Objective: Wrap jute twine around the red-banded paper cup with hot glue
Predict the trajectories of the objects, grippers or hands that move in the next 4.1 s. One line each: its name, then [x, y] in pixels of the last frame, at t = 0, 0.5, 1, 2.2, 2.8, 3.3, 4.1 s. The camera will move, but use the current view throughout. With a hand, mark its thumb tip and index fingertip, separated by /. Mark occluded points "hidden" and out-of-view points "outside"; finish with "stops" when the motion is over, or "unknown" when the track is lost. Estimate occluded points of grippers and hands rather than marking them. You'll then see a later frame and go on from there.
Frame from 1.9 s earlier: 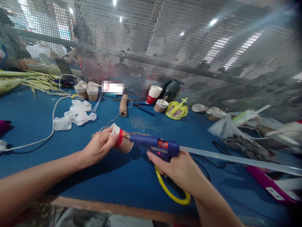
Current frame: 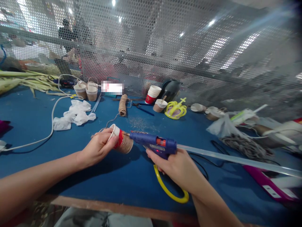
red-banded paper cup wrapped in twine: [121, 139] [121, 139] [121, 139] [121, 139] [120, 136] [121, 140] [126, 148]
blue hot glue gun: [155, 143] [155, 143] [155, 144] [155, 141] [155, 119] [146, 124] hidden
jute twine strand: [110, 122] [110, 122] [110, 122] [110, 122] [110, 122] [110, 122] [124, 125]
left hand: [117, 136]/[117, 147] [117, 135]/[117, 146] [117, 135]/[118, 145] [117, 135]/[115, 147] [116, 133]/[115, 143] [118, 136]/[115, 147] [123, 139]/[124, 152]
right hand: [150, 149]/[150, 157] [150, 151]/[156, 165] [150, 153]/[152, 163] [147, 148]/[153, 160] [152, 125]/[154, 129] [142, 120]/[144, 122] [127, 128]/[131, 132]

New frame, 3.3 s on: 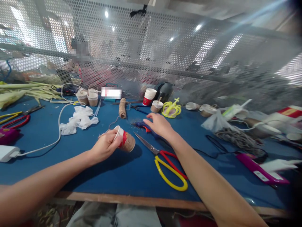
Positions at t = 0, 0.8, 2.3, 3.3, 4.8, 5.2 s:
red-banded paper cup wrapped in twine: [124, 139] [129, 146] [129, 147] [124, 138] [130, 150] [126, 142]
jute twine strand: [113, 123] [126, 126] [128, 129] [115, 124] [119, 118] [119, 121]
left hand: [121, 136]/[119, 146] [126, 137]/[127, 150] [124, 142]/[123, 154] [127, 144]/[128, 143] [131, 159]/[132, 164] [128, 150]/[125, 156]
right hand: [141, 121]/[143, 122] [129, 128]/[132, 131] [128, 132]/[132, 137] [126, 151]/[126, 131] [124, 119]/[124, 123] [147, 130]/[148, 128]

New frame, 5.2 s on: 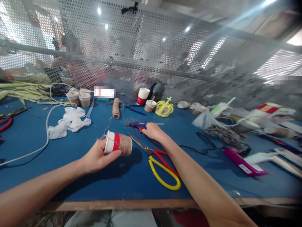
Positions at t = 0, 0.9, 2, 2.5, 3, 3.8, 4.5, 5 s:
red-banded paper cup wrapped in twine: [118, 144] [117, 141] [114, 138] [115, 138] [115, 138] [115, 139] [115, 138] [116, 140]
blue hot glue gun: [139, 125] [150, 128] [145, 143] [144, 145] [142, 148] [143, 146] [143, 147] [147, 142]
left hand: [121, 151]/[119, 158] [120, 148]/[120, 152] [119, 148]/[123, 144] [119, 148]/[123, 144] [119, 149]/[122, 142] [119, 150]/[121, 145] stops
right hand: [141, 130]/[142, 127] [141, 136]/[140, 136] [140, 148]/[143, 152] [141, 149]/[142, 152] [139, 152]/[144, 155] [140, 149]/[145, 153] [140, 151]/[146, 155] [144, 145]/[141, 150]

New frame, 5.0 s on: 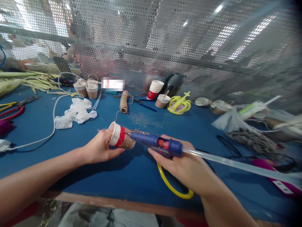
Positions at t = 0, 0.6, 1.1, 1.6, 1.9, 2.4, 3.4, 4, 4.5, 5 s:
blue hot glue gun: [158, 143] [159, 143] [155, 148] [151, 151] [151, 151] [152, 149] [159, 141] [162, 140] stops
left hand: [124, 148]/[127, 143] [124, 148]/[126, 144] [123, 147]/[126, 143] [122, 145]/[125, 143] [122, 145]/[123, 144] [123, 143]/[120, 145] [123, 148]/[123, 147] [123, 150]/[130, 148] [123, 150]/[129, 148] [122, 151]/[127, 150]
right hand: [154, 146]/[150, 151] [154, 145]/[151, 153] [151, 150]/[151, 157] [148, 154]/[152, 159] [147, 155]/[152, 158] [150, 151]/[149, 156] [154, 142]/[151, 151] [157, 146]/[152, 152] [157, 149]/[153, 154] [155, 147]/[152, 151]

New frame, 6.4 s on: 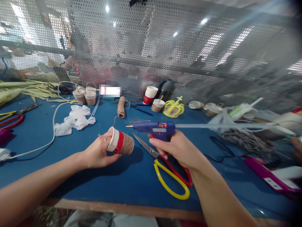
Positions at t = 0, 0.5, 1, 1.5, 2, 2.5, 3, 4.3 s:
red-banded paper cup wrapped in twine: [121, 142] [120, 141] [117, 140] [122, 145] [123, 149] [124, 151] [125, 153] [119, 141]
blue hot glue gun: [156, 129] [151, 124] [148, 128] stops
jute twine strand: [115, 121] [115, 121] [109, 129] [119, 123] [126, 126] [127, 126] [125, 129] [114, 123]
left hand: [121, 153]/[122, 154] [120, 150]/[120, 149] [120, 153]/[119, 152] [124, 157]/[122, 152] [126, 163]/[124, 157] [126, 165]/[125, 159] [125, 167]/[121, 163] [124, 154]/[125, 147]
right hand: [149, 138]/[153, 142] [150, 123]/[156, 130] [105, 148]/[109, 141] [122, 128]/[122, 130] [130, 131]/[129, 133] [131, 132]/[131, 133] [128, 134]/[129, 136] [124, 141]/[123, 134]

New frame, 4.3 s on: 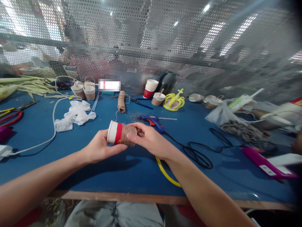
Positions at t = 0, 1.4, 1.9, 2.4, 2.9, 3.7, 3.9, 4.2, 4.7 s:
red-banded paper cup wrapped in twine: [122, 134] [123, 137] [124, 139] [125, 148] [126, 143] [122, 135] [120, 133] stops
blue hot glue gun: [152, 120] [152, 120] [152, 120] [152, 120] [149, 119] [159, 126] [157, 132] [155, 133] [153, 138]
jute twine strand: [117, 116] [117, 116] [117, 116] [114, 126] [117, 115] stops
left hand: [127, 147]/[128, 140] [123, 132]/[127, 135] [129, 150]/[129, 146] [130, 161]/[129, 158] [130, 157]/[131, 152] [126, 146]/[126, 141] [125, 144]/[126, 138] [125, 143]/[126, 138] [124, 143]/[126, 135]
right hand: [126, 135]/[125, 127] [126, 147]/[128, 131] [128, 147]/[127, 131] [131, 139]/[116, 133] [153, 118]/[153, 118] [149, 135]/[148, 137] [149, 139]/[146, 140] [148, 141]/[145, 141] [149, 142]/[145, 145]

